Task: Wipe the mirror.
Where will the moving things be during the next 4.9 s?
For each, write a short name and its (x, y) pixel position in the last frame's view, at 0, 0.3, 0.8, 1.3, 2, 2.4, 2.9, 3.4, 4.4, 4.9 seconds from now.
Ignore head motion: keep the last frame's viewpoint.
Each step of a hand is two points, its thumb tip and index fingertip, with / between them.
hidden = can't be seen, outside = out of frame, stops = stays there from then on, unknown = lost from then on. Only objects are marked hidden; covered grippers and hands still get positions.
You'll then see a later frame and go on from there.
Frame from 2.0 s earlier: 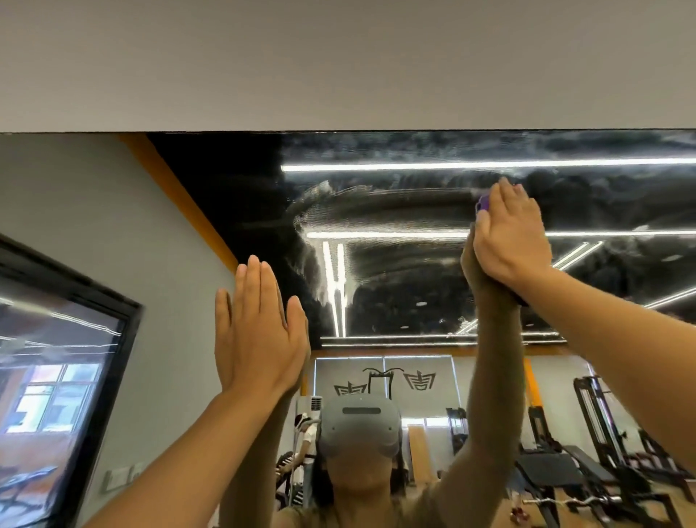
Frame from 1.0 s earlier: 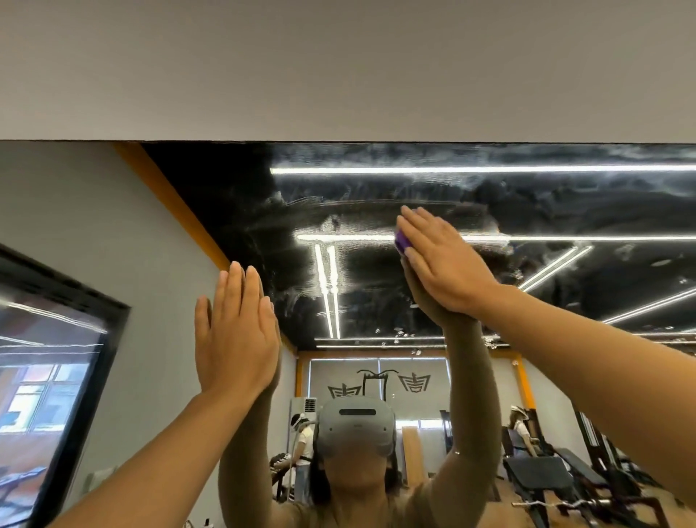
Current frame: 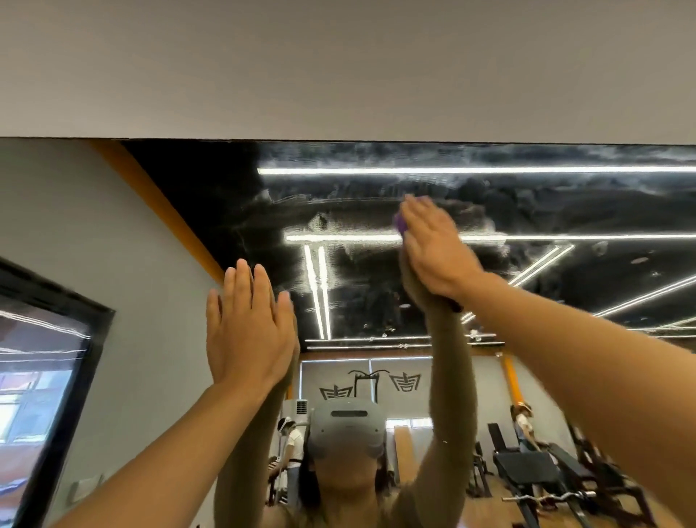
purple cleaning sponge: (403, 224) (501, 216) (462, 217) (422, 218) (546, 227) (498, 243) (483, 274) (526, 286) (519, 363) (480, 349)
left hand: (285, 293)/(259, 259) (306, 296)/(279, 264) (321, 301)/(282, 270) (320, 301)/(282, 270) (320, 303)/(283, 269) (321, 303)/(283, 271) (317, 303)/(280, 274) (318, 305)/(282, 275) stops
right hand: (409, 228)/(407, 197) (500, 221)/(509, 198) (468, 225)/(466, 191) (426, 226)/(425, 189) (542, 233)/(549, 208) (505, 253)/(495, 217) (491, 290)/(478, 252) (538, 299)/(512, 263) (537, 372)/(492, 345) (499, 367)/(462, 331)

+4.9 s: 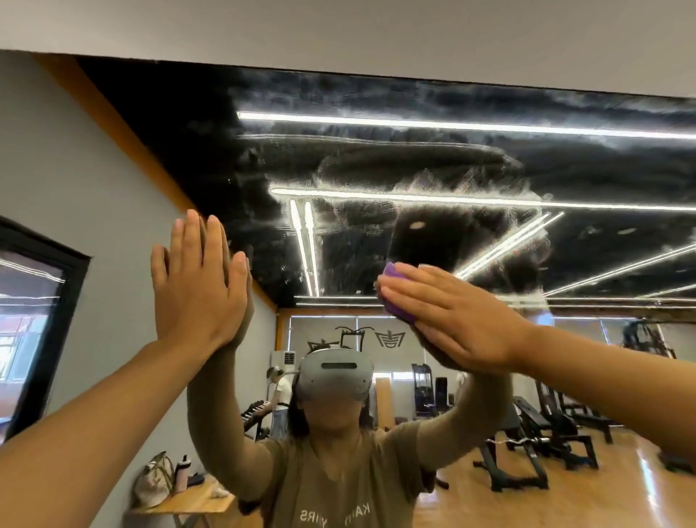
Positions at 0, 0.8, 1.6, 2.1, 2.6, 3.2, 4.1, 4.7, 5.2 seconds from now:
purple cleaning sponge: (399, 298) (377, 316) (398, 315) (393, 205) (381, 277) (376, 338) (321, 349) (282, 354) (329, 193)
left hand: (235, 252)/(207, 217) (235, 255)/(207, 219) (235, 258)/(211, 221) (227, 266)/(212, 220) (226, 274)/(213, 228) (222, 277)/(212, 229) (215, 284)/(210, 230) (209, 288)/(203, 230) (209, 290)/(203, 232)
right hand: (414, 316)/(384, 280) (369, 343)/(372, 287) (394, 341)/(398, 287) (384, 220)/(401, 181) (372, 297)/(381, 248) (368, 368)/(372, 310) (326, 370)/(307, 320) (293, 378)/(268, 331) (316, 205)/(339, 168)

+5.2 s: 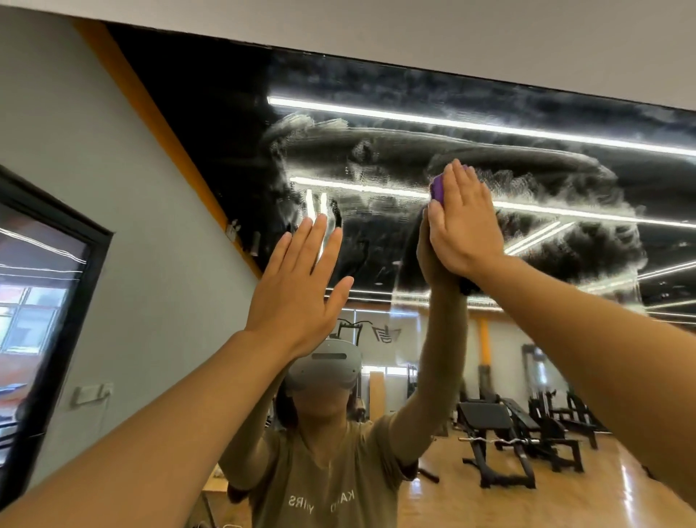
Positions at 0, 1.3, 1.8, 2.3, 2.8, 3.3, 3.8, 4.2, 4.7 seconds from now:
purple cleaning sponge: (440, 191) (345, 317) (327, 233) (312, 231) (271, 273) (275, 180) (252, 335) (269, 206) (247, 370)
left hand: (348, 275)/(335, 220) (284, 283)/(276, 232) (274, 285)/(272, 238) (247, 280)/(233, 229) (238, 281)/(231, 231) (225, 282)/(229, 234) (204, 283)/(211, 237) (198, 299)/(206, 252) (198, 312)/(206, 263)
right hand: (433, 201)/(448, 166) (350, 340)/(333, 293) (322, 249)/(323, 205) (312, 251)/(305, 211) (275, 299)/(256, 262) (274, 187)/(273, 157) (258, 361)/(239, 319) (268, 217)/(272, 182) (256, 402)/(233, 358)

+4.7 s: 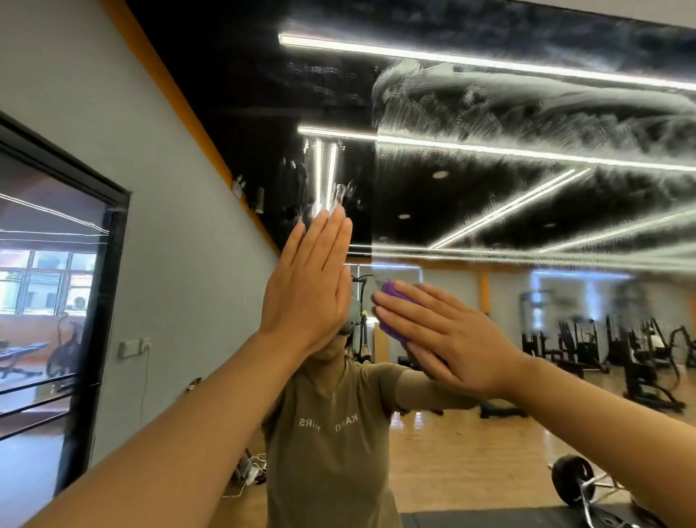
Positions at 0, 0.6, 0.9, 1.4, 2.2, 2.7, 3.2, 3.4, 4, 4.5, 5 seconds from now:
purple cleaning sponge: (394, 312) (392, 303) (398, 357) (411, 286) (451, 237) (468, 317) (504, 368) (502, 341) (530, 363) (552, 288) (561, 252)
left hand: (343, 263)/(340, 217) (347, 295)/(343, 248) (356, 312)/(348, 264) (359, 315)/(349, 265) (381, 326)/(364, 273) (426, 338)/(418, 288) (436, 338)/(421, 286) (461, 348)/(448, 294) (483, 345)/(469, 294) (484, 344)/(469, 294) (517, 351)/(512, 301)
right hand: (407, 339)/(378, 303) (399, 329)/(391, 282) (401, 386)/(388, 337) (409, 308)/(416, 261) (450, 253)/(463, 212) (466, 336)/(471, 291) (502, 391)/(505, 341) (502, 363)/(504, 316) (533, 389)/(534, 342) (551, 309)/(562, 266) (563, 268)/(571, 230)

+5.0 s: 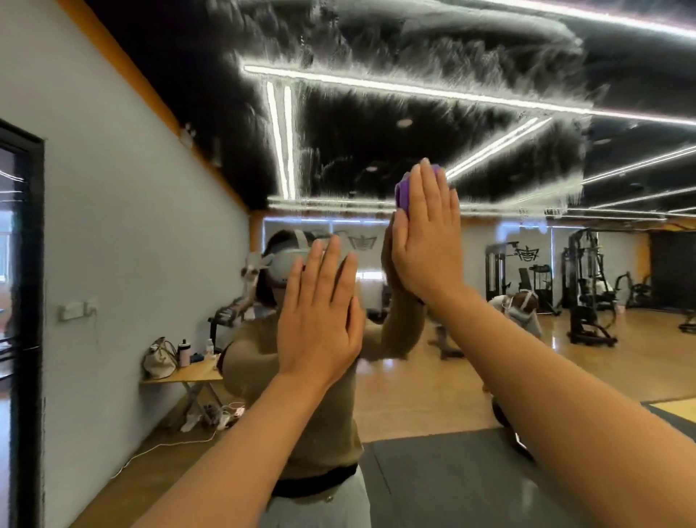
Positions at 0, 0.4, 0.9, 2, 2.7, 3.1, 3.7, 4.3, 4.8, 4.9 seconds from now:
purple cleaning sponge: (407, 193) (418, 286) (448, 229) (478, 244) (510, 248) (522, 257) (547, 188) (553, 200) (545, 305) (546, 303)
left hand: (353, 293)/(347, 243) (351, 293)/(344, 244) (367, 269)/(347, 225) (423, 281)/(414, 233) (422, 281)/(412, 234) (424, 279)/(410, 233) (442, 282)/(427, 236) (440, 282)/(427, 236) (458, 294)/(442, 245) (468, 311)/(458, 261)
right hand: (403, 209)/(420, 169) (414, 308)/(428, 262) (442, 246)/(459, 205) (474, 259)/(488, 219) (505, 264)/(517, 223) (519, 272)/(533, 233) (544, 200)/(562, 163) (550, 211)/(568, 175) (541, 320)/(553, 280) (541, 317)/(551, 277)

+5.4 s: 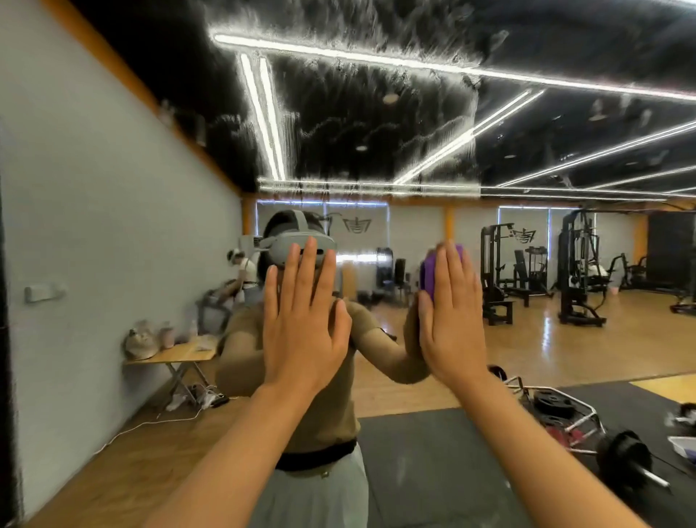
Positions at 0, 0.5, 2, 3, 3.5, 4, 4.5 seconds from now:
purple cleaning sponge: (432, 272) (431, 233) (414, 279) (395, 205) (377, 351) (358, 325) (352, 227)
left hand: (337, 299)/(325, 247) (335, 314)/(322, 263) (330, 318)/(319, 268) (327, 320)/(318, 271) (316, 329)/(309, 281) (294, 334)/(286, 283) (273, 335)/(266, 283)
right hand: (424, 290)/(444, 249) (422, 246)/(448, 205) (405, 292)/(425, 251) (391, 219)/(410, 181) (370, 365)/(382, 318) (347, 344)/(369, 298) (338, 238)/(368, 196)

